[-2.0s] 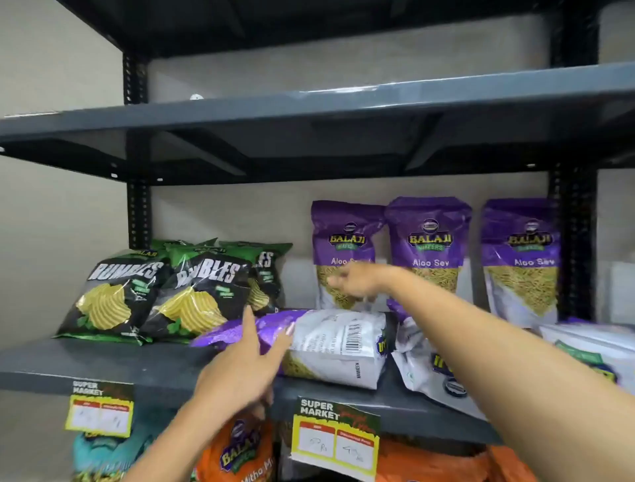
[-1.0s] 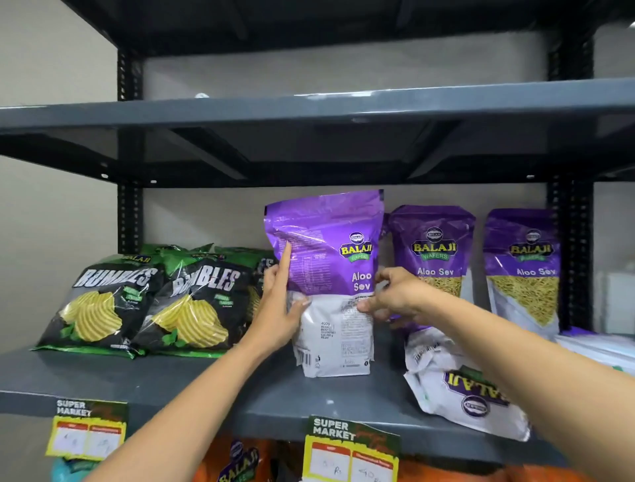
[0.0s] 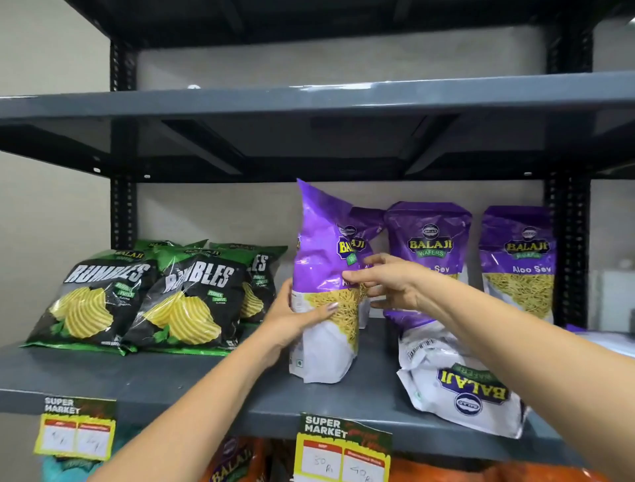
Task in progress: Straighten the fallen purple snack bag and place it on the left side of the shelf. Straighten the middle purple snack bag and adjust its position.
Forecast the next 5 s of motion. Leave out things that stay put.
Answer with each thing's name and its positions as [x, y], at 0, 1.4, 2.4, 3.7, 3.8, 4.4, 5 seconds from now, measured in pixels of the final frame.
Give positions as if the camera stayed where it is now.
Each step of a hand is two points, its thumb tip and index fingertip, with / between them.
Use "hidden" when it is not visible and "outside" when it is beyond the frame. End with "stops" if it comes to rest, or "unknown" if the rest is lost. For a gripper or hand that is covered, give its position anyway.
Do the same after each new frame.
purple Balaji Aloo Sev snack bag: [325, 286] [310, 292] stops
purple Balaji Aloo Sev snack bag: [454, 370] [454, 370] [465, 370] [449, 284] [454, 285] [448, 288] [444, 287]
left hand: [341, 312]/[318, 283] [304, 357]/[287, 302] [444, 327]/[422, 327] [447, 305]/[435, 298] [445, 295]/[435, 294] [438, 295]/[411, 295] [394, 276]/[394, 282]
right hand: [343, 281]/[356, 271] [341, 238]/[345, 246] [453, 319]/[477, 328] [509, 271]/[478, 278] [497, 285]/[479, 283] [473, 296]/[468, 276] [448, 305]/[463, 289]

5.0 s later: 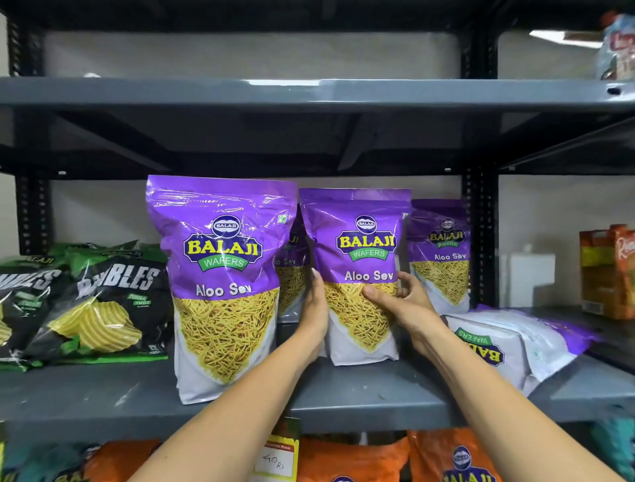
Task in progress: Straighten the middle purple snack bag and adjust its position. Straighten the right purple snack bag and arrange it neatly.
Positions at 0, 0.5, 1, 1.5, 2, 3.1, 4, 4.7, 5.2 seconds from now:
purple Balaji Aloo Sev snack bag: [359, 276] [362, 279] [364, 286] [374, 285] stops
purple Balaji Aloo Sev snack bag: [516, 345] [516, 345] [516, 345] [516, 345] [513, 347] [489, 269] [496, 271] [512, 276] [525, 278]
left hand: [316, 268]/[322, 274] [324, 276]/[325, 278] [318, 281]/[324, 284] [483, 302]/[488, 293] [497, 314]/[464, 308] [507, 315]/[447, 262] [494, 278]/[473, 291] [487, 286]/[490, 290] [487, 322]/[458, 298]
right hand: [362, 293]/[383, 278] [364, 297]/[374, 288] [366, 300]/[382, 289] [530, 304]/[543, 328] [529, 325]/[551, 312] [547, 265]/[531, 271] [501, 292]/[490, 281] [545, 300]/[534, 290] [583, 293]/[588, 279]

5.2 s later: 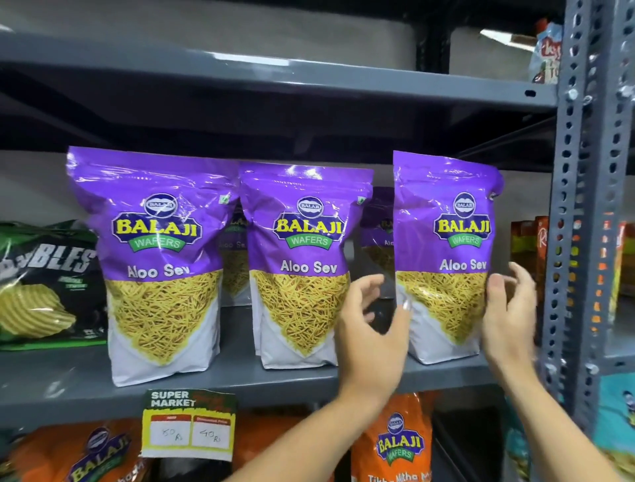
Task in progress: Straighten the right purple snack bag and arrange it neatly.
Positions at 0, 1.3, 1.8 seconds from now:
left hand: [408, 299]/[386, 278] [284, 280]/[241, 257] [118, 278]/[129, 287]
right hand: [494, 273]/[502, 263] [328, 321]/[370, 277] [172, 330]/[211, 284]

